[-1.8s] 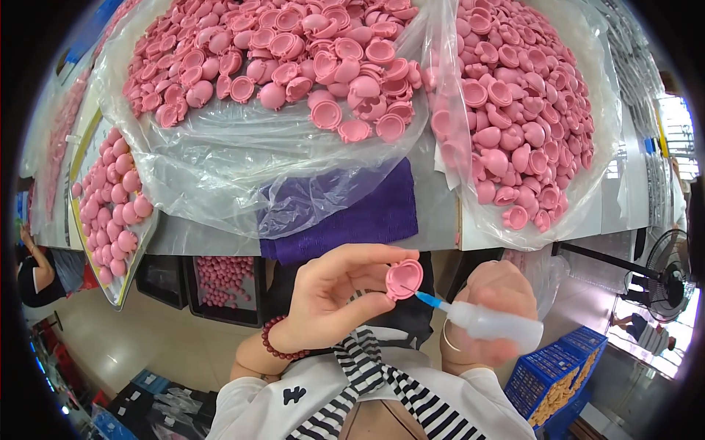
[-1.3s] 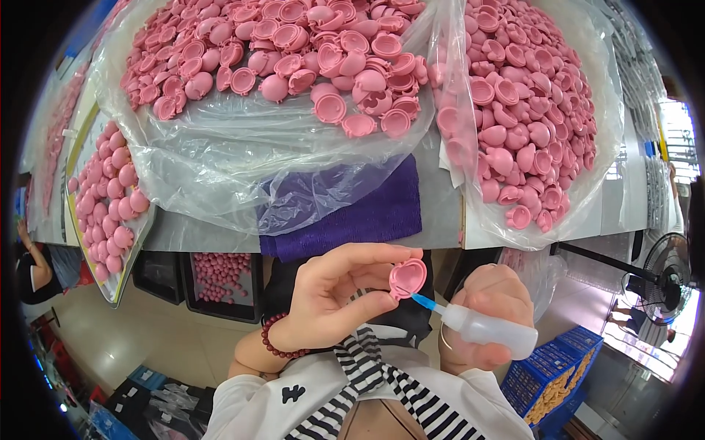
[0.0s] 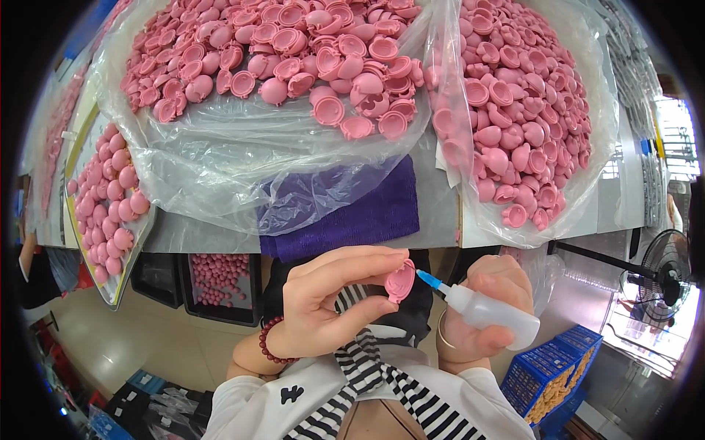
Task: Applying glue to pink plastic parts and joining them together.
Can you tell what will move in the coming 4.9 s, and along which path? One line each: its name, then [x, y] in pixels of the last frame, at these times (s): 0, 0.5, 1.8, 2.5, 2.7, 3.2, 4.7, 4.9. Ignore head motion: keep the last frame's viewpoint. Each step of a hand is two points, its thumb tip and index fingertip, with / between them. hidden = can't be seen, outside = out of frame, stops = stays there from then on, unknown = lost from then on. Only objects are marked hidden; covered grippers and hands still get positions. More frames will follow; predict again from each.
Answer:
glue bottle with blue nozzle: [493, 316] [497, 312] [600, 203] [600, 203] [600, 203] [600, 203] [510, 268] [505, 262]
pink plastic half shell: [401, 280] [393, 271] [396, 284] [402, 284] [402, 287] [381, 291] hidden hidden
pink plastic domed shell: hidden hidden [483, 268] [413, 283] [411, 285] [392, 293] hidden hidden
pink plastic half shell: hidden hidden hidden hidden hidden hidden [366, 281] [371, 267]
left hand: [389, 302]/[395, 258] [385, 296]/[382, 246] [383, 311]/[391, 254] [392, 301]/[401, 258] [394, 303]/[406, 264] [393, 319]/[392, 268] [332, 280]/[374, 256] [346, 264]/[383, 234]
right hand: [497, 353]/[476, 275] [493, 347]/[469, 282] [491, 270]/[495, 262] [410, 297]/[419, 270] [410, 294]/[417, 277] [531, 266]/[536, 252] [510, 287]/[488, 227] [522, 280]/[490, 221]

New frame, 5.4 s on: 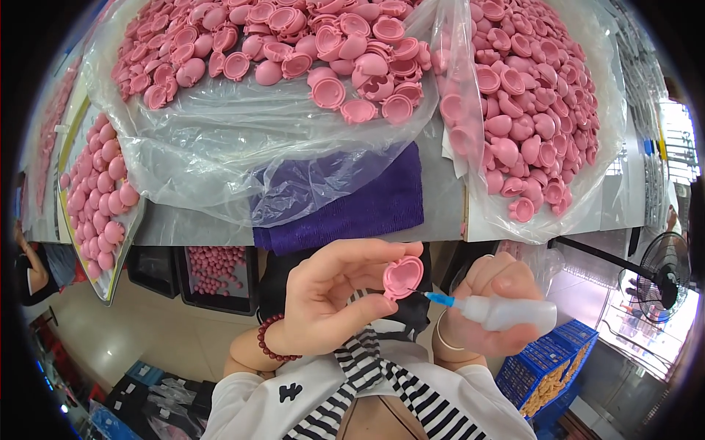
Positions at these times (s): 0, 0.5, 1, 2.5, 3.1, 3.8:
glue bottle with blue nozzle: [509, 313] [500, 320] [502, 315] [612, 216] [605, 202] [605, 202]
pink plastic half shell: [403, 276] [405, 278] [405, 280] [407, 285] [406, 278] [422, 284]
pink plastic domed shell: [521, 209] [521, 209] [521, 209] [521, 209] [518, 211] [432, 285]
left hand: [394, 312]/[391, 244] [396, 314]/[394, 250] [396, 317]/[397, 252] [380, 285]/[413, 246] [376, 296]/[403, 243] [416, 307]/[424, 261]
right hand: [530, 347]/[492, 276] [515, 368]/[476, 287] [518, 367]/[484, 284] [609, 226]/[615, 221] [525, 221]/[536, 209] [434, 282]/[442, 266]

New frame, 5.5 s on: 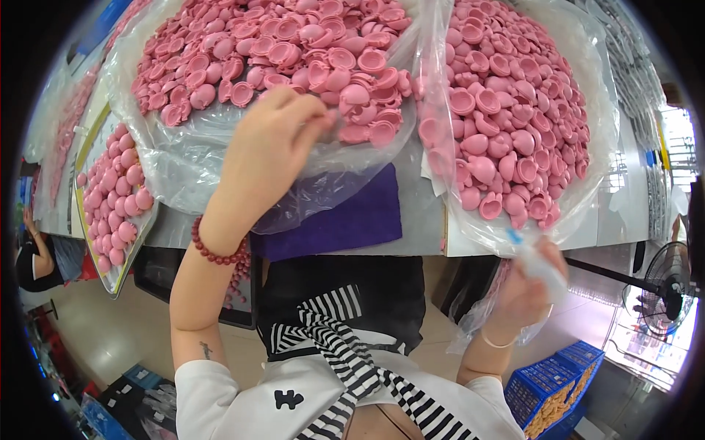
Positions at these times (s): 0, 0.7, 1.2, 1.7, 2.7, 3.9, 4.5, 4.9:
glue bottle with blue nozzle: [540, 267] [475, 334] [440, 330] [452, 323] [456, 308] [593, 217] stops
pink plastic half shell: [331, 121] [384, 287] [382, 283] [384, 284] [369, 274] [384, 289] [374, 273] [396, 281]
pink plastic domed shell: hidden hidden hidden hidden hidden [535, 221] [508, 226] [480, 286]
left hand: [322, 119]/[318, 110] [381, 324]/[381, 261] [381, 325]/[373, 264] [382, 325]/[376, 264] [374, 308]/[353, 260] [365, 315]/[377, 262] [362, 302]/[368, 249] [386, 306]/[390, 263]
right hand: [549, 276]/[552, 240] [489, 390]/[469, 311] [436, 383]/[434, 307] [447, 382]/[442, 302] [469, 335]/[440, 284] [520, 223]/[534, 211] [519, 240]/[524, 216] [466, 288]/[483, 265]

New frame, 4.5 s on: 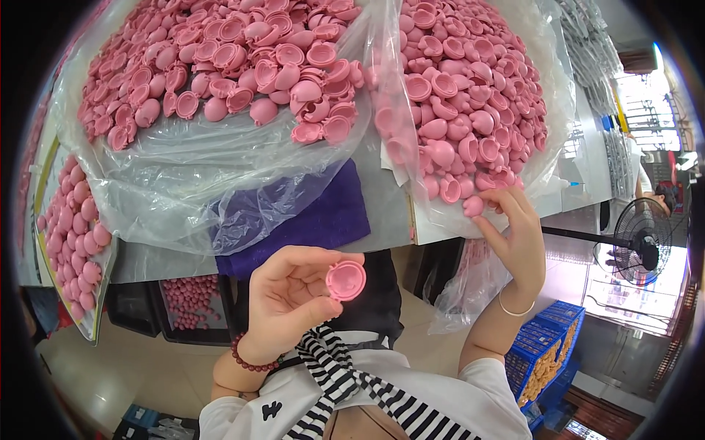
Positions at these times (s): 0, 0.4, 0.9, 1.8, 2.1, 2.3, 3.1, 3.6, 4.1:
glue bottle with blue nozzle: [554, 185] [554, 185] [554, 185] [554, 185] [554, 185] [554, 185] [554, 185] [546, 251] [423, 284]
pink plastic half shell: [346, 279] [369, 282] [378, 290] [385, 307] [372, 315] [250, 283] hidden hidden hidden
pink plastic domed shell: [473, 206] [456, 274] [388, 288] [396, 306] [384, 314] [263, 284] hidden hidden hidden
pink plastic half shell: hidden hidden hidden hidden hidden hidden [129, 136] [132, 160] [357, 281]
left hand: [339, 310]/[334, 255] [363, 309]/[359, 265] [376, 308]/[373, 272] [390, 330]/[393, 281] [385, 343]/[385, 289] [250, 286]/[239, 249] [139, 136]/[138, 118] [137, 162]/[135, 136] [352, 291]/[355, 261]
right hand: [485, 218]/[487, 194] [441, 277]/[455, 252] [384, 299]/[393, 268] [407, 338]/[375, 242] [389, 340]/[361, 275] [403, 326]/[404, 241] [552, 194]/[565, 191] [561, 260]/[526, 232] [462, 294]/[404, 267]

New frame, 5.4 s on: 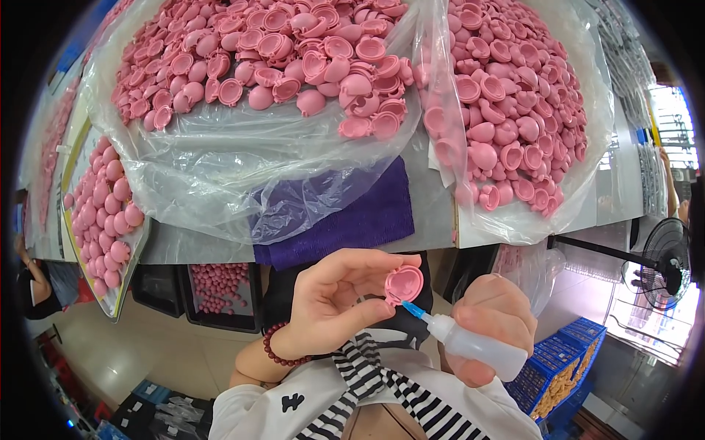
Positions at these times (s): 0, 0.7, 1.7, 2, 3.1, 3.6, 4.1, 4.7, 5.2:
glue bottle with blue nozzle: [479, 346] [494, 341] [512, 326] [512, 328] [600, 192] stops
pink plastic half shell: [403, 284] [405, 290] [403, 288] [404, 277] [397, 310] [393, 303] [356, 284] [390, 280] [401, 291]
pink plastic domed shell: [489, 197] [489, 197] [489, 197] [489, 197] [489, 197] [521, 237] [407, 223] [401, 277] [412, 288]
left hand: [390, 311]/[394, 258] [396, 320]/[395, 266] [396, 311]/[397, 270] [398, 302]/[392, 260] [381, 340]/[393, 282] [376, 335]/[386, 277] [350, 315]/[348, 258] [385, 294]/[386, 256] [413, 309]/[415, 264]
right hand: [457, 393]/[461, 310] [480, 394]/[476, 306] [496, 362]/[487, 295] [492, 360]/[478, 304] [568, 210]/[588, 204] [507, 247]/[516, 218] [420, 242]/[425, 209] [402, 281]/[403, 254] [409, 291]/[424, 266]

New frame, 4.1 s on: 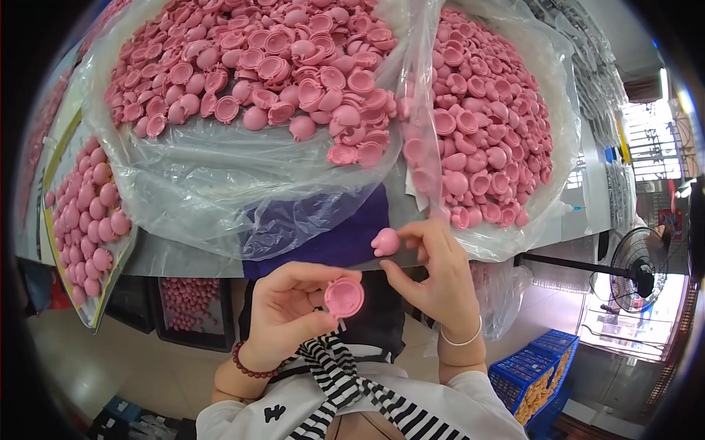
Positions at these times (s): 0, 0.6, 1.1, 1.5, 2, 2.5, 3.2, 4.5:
glue bottle with blue nozzle: [559, 209] [559, 209] [559, 209] [559, 209] [559, 209] [563, 199] [486, 315] [451, 329]
pink plastic half shell: [344, 296] [373, 293] [383, 303] [392, 307] [127, 216] hidden hidden hidden
pink plastic domed shell: [386, 242] [383, 290] [394, 300] [402, 303] [136, 219] hidden hidden hidden
pink plastic half shell: [226, 109] [226, 109] [226, 109] [226, 109] [226, 109] [222, 115] [366, 285] [374, 291]
left hand: [338, 325]/[336, 272] [368, 306]/[370, 271] [394, 319]/[396, 277] [401, 325]/[405, 287] [146, 229]/[127, 211] [224, 119]/[229, 94] [356, 306]/[367, 253] [373, 322]/[362, 267]
right hand: [397, 259]/[402, 229] [383, 294]/[385, 269] [389, 304]/[404, 279] [402, 333]/[378, 270] [540, 288]/[546, 252] [554, 206]/[561, 203] [492, 354]/[464, 289] [442, 376]/[431, 300]

